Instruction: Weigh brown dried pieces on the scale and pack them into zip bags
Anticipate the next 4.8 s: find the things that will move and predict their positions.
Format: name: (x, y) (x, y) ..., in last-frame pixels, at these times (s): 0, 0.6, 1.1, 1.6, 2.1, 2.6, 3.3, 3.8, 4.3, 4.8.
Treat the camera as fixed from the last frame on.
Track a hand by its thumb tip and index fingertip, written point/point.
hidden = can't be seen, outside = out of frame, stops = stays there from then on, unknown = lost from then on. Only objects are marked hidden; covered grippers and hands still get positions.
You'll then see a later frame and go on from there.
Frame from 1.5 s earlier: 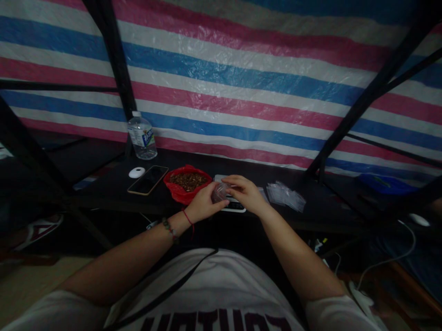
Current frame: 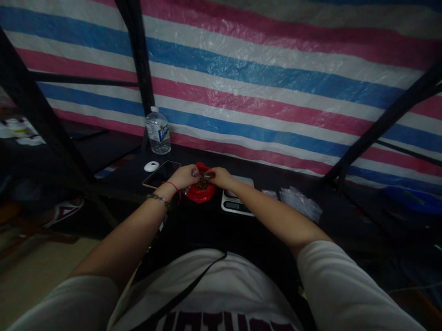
small clear plastic cup: (195, 172) (189, 162) (193, 163) (196, 177) (196, 170) (193, 165) (194, 164) (187, 160) (195, 169) (211, 175)
small clear scoop cup with brown pieces: (209, 176) (207, 172) (211, 168) (210, 178) (211, 175) (209, 175) (208, 174) (228, 177) (244, 186) (243, 186)
left hand: (199, 179)/(198, 177) (201, 166)/(196, 163) (202, 168)/(198, 163) (202, 185)/(199, 180) (203, 177)/(200, 174) (205, 171)/(199, 167) (206, 169)/(201, 166) (199, 164)/(193, 161) (202, 175)/(199, 171) (221, 183)/(216, 174)
right hand: (210, 180)/(205, 178) (205, 180)/(202, 171) (209, 177)/(208, 166) (213, 184)/(207, 183) (210, 184)/(206, 176) (205, 184)/(204, 174) (205, 184)/(204, 173) (226, 185)/(225, 176) (242, 190)/(245, 179) (247, 181)/(240, 177)

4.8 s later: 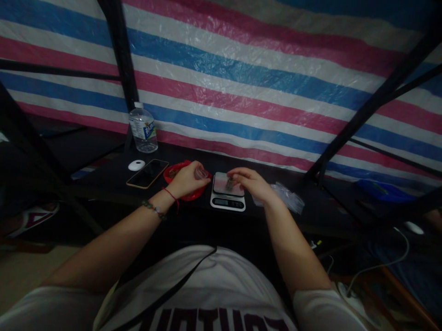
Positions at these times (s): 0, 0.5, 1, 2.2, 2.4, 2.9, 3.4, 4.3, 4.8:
small clear plastic cup: (200, 173) (217, 189) (216, 181) (188, 161) (184, 158) (188, 164) (184, 164) (181, 163) (185, 166)
small clear scoop cup with brown pieces: (231, 182) (230, 187) (233, 185) (233, 182) (227, 177) (201, 171) stops
left hand: (209, 181)/(204, 172) (220, 205)/(224, 182) (217, 189)/(218, 176) unknown
right hand: (234, 177)/(228, 174) (224, 193)/(217, 190) (232, 190)/(225, 184) (230, 187)/(233, 175) (225, 182)/(224, 172) (200, 180)/(196, 168) (197, 179)/(194, 168) stops

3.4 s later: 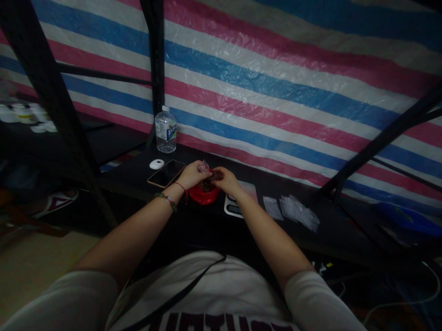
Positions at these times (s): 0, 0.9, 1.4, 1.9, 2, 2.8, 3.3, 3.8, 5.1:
small clear plastic cup: (203, 167) (200, 166) (204, 169) (201, 166) (204, 165) (234, 201) (235, 190) (235, 188) (223, 181)
small clear scoop cup with brown pieces: (217, 175) (217, 174) (217, 174) (235, 181) (244, 182) (252, 188) (252, 194) (251, 192) (250, 188)
left hand: (211, 174)/(206, 170) (205, 171)/(203, 170) (211, 174)/(207, 173) (209, 173)/(204, 170) (212, 173)/(206, 170) (243, 213)/(237, 199) (235, 198)/(235, 185) (237, 191)/(235, 186) (229, 187)/(226, 182)
right hand: (213, 183)/(211, 172) (214, 182)/(212, 172) (213, 182)/(213, 172) (234, 184)/(237, 177) (241, 186)/(244, 179) (240, 203)/(235, 204) (249, 202)/(242, 189) (251, 195)/(244, 188) (247, 192)/(249, 181)

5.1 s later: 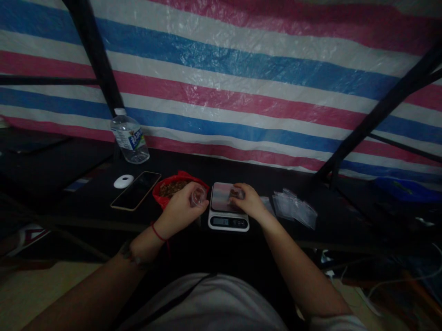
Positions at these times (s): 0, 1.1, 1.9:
small clear plastic cup: (198, 196) (159, 209) (162, 214)
small clear scoop cup with brown pieces: (236, 193) (194, 187) (217, 175)
left hand: (206, 202)/(202, 195) (165, 207)/(164, 205) (167, 212)/(166, 206)
right hand: (233, 198)/(234, 184) (193, 194)/(189, 182) (213, 182)/(214, 171)

